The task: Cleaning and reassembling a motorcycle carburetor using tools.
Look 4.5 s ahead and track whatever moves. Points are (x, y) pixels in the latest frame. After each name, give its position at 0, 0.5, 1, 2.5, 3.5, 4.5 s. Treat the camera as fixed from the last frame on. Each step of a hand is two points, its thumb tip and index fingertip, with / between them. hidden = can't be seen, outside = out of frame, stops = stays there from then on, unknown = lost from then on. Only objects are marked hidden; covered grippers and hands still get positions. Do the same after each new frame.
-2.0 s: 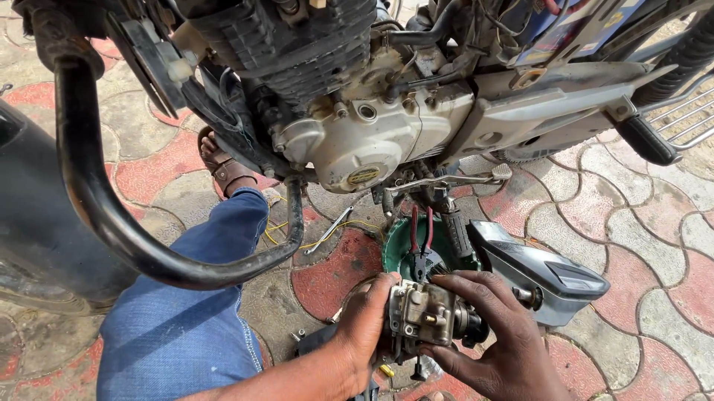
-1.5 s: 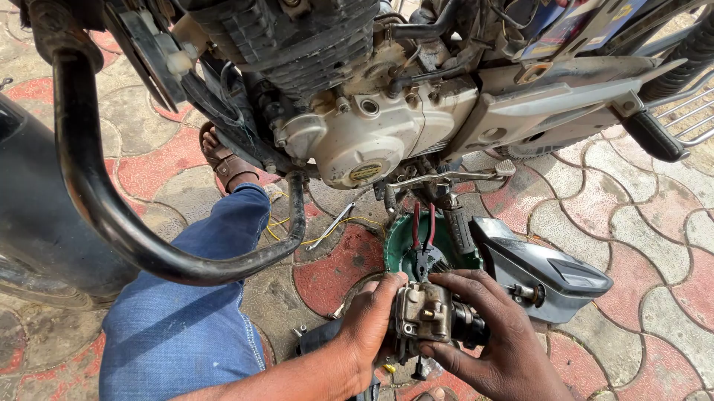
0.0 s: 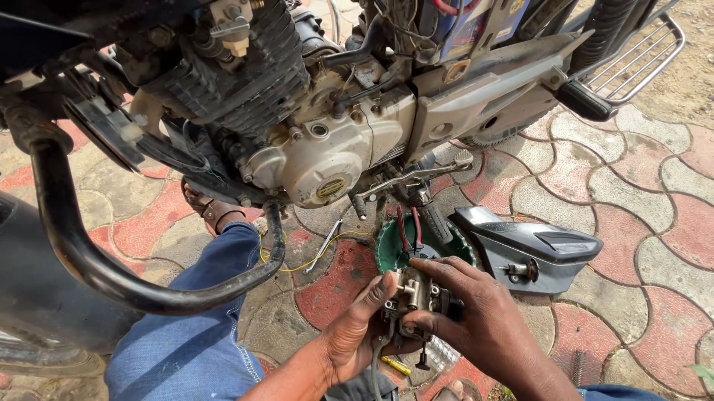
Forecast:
metal carburetor body: (407, 306) (399, 309) (336, 273) (341, 279) hidden (262, 337)
metal float bowl cover: (413, 292) (399, 297) (346, 280) (336, 275) hidden (287, 364)
black cloth rag: (363, 388) (363, 388) (363, 388) (363, 388) hidden outside
left hand: (384, 269)/(417, 290) (383, 264)/(397, 270) (344, 269)/(327, 249) (309, 255)/(323, 254) (365, 205)/(358, 203) outside/(267, 291)
right hand: (406, 329)/(411, 260) (401, 326)/(405, 255) (451, 290)/(451, 287) (477, 245)/(481, 247) (430, 271)/(432, 265) (361, 336)/(358, 320)

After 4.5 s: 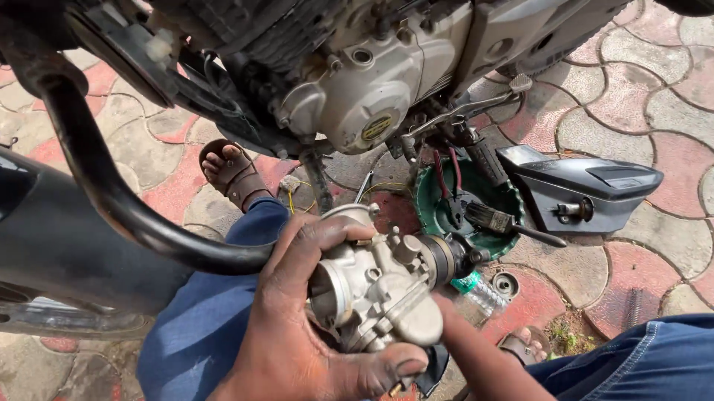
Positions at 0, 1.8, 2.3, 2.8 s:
metal carburetor body: (374, 284) hidden hidden (403, 301)

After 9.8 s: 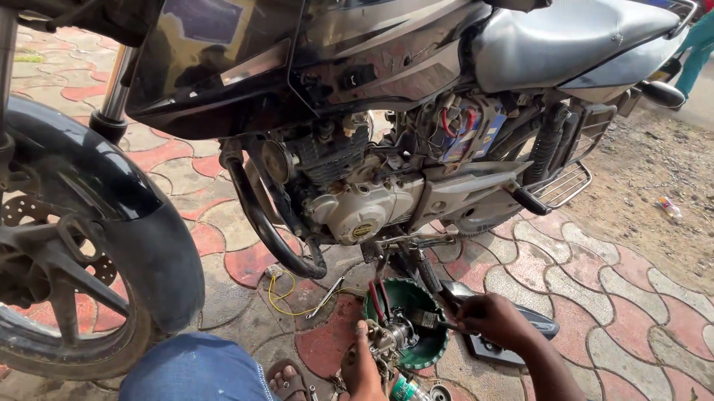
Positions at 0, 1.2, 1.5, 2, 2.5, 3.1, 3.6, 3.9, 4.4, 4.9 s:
metal carburetor body: (387, 340) (386, 285) (380, 286) (378, 285) (375, 285) (395, 301) (397, 313) (399, 316) (382, 301) (372, 301)
metal float bowl cover: hidden (373, 289) (367, 290) (365, 290) (362, 289) (391, 303) (402, 308) (404, 311) (369, 303) (356, 303)
small metal screw: hidden hidden hidden (377, 340) (383, 332) (413, 297) (408, 300) (412, 306) hidden hidden
left hand: (359, 319)/(373, 335) (351, 282)/(387, 283) (346, 284)/(391, 281) (341, 285)/(381, 278) (339, 285)/(380, 282) (377, 293)/(385, 292) (389, 297)/(395, 300) (393, 302)/(396, 304) (351, 293)/(382, 292) (338, 296)/(377, 284)
right hand: (462, 326)/(461, 321) (384, 346)/(374, 333) (386, 346)/(378, 332) (390, 344)/(386, 338) (392, 338)/(390, 331) (418, 304)/(421, 297) (414, 306)/(413, 298) (417, 310)/(417, 304) (442, 336)/(445, 340) (370, 375)/(367, 358)

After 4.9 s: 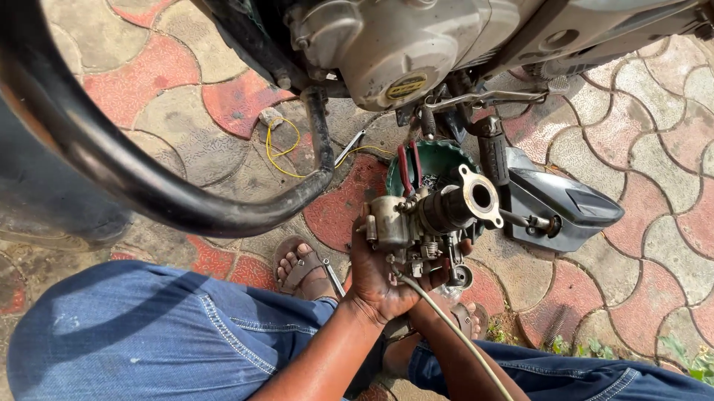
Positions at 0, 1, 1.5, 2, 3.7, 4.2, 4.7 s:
metal carburetor body: (418, 223) (425, 219) (411, 213) (416, 219) (420, 221) (356, 211) (400, 223)
metal float bowl cover: (389, 223) (393, 222) (378, 219) (384, 223) (393, 225) (329, 217) (373, 227)
left hand: (360, 209)/(429, 192) (361, 205)/(439, 185) (345, 207)/(429, 185) (352, 203)/(420, 198) (365, 209)/(421, 195) (337, 248)/(365, 232) (353, 257)/(393, 246)
right hand: (389, 276)/(385, 252) (517, 248)/(511, 244) (508, 248)/(499, 239) (440, 261)/(440, 254) (428, 267)/(424, 262) (464, 245)/(457, 242) (476, 253)/(473, 247)

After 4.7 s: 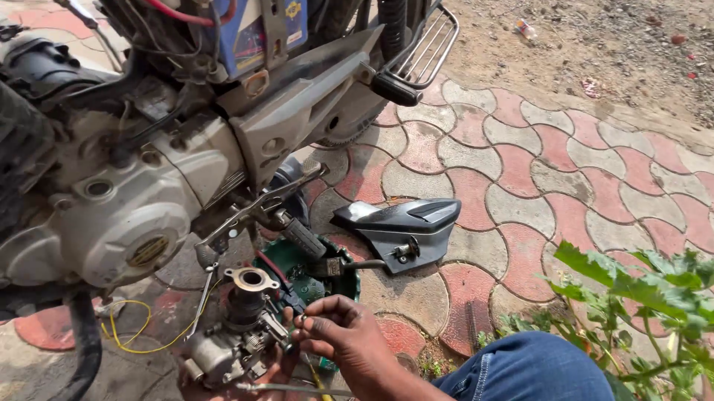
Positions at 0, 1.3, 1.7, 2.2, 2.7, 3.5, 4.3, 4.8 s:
metal carburetor body: (236, 334) (251, 350) (259, 352) (194, 367) (189, 363) (269, 359) (288, 362) (260, 328)
metal float bowl cover: (209, 356) (260, 343) (268, 340) (186, 357) (175, 365) hidden hidden hidden
red-handled screwdriver: outside outside outside outside outside (406, 228) (382, 265) (367, 228)
left hand: (199, 399)/(242, 358) (247, 354)/(232, 353) (247, 352)/(241, 353) (145, 376)/(167, 366) (124, 398)/(165, 351) (242, 348)/(249, 351) (265, 352)/(273, 347) (247, 308)/(254, 305)
right hand: (308, 317)/(311, 311) (277, 382)/(271, 370) (261, 385)/(268, 373) outside outside (399, 258)/(395, 230) (360, 277)/(370, 246) (361, 232)/(364, 215)

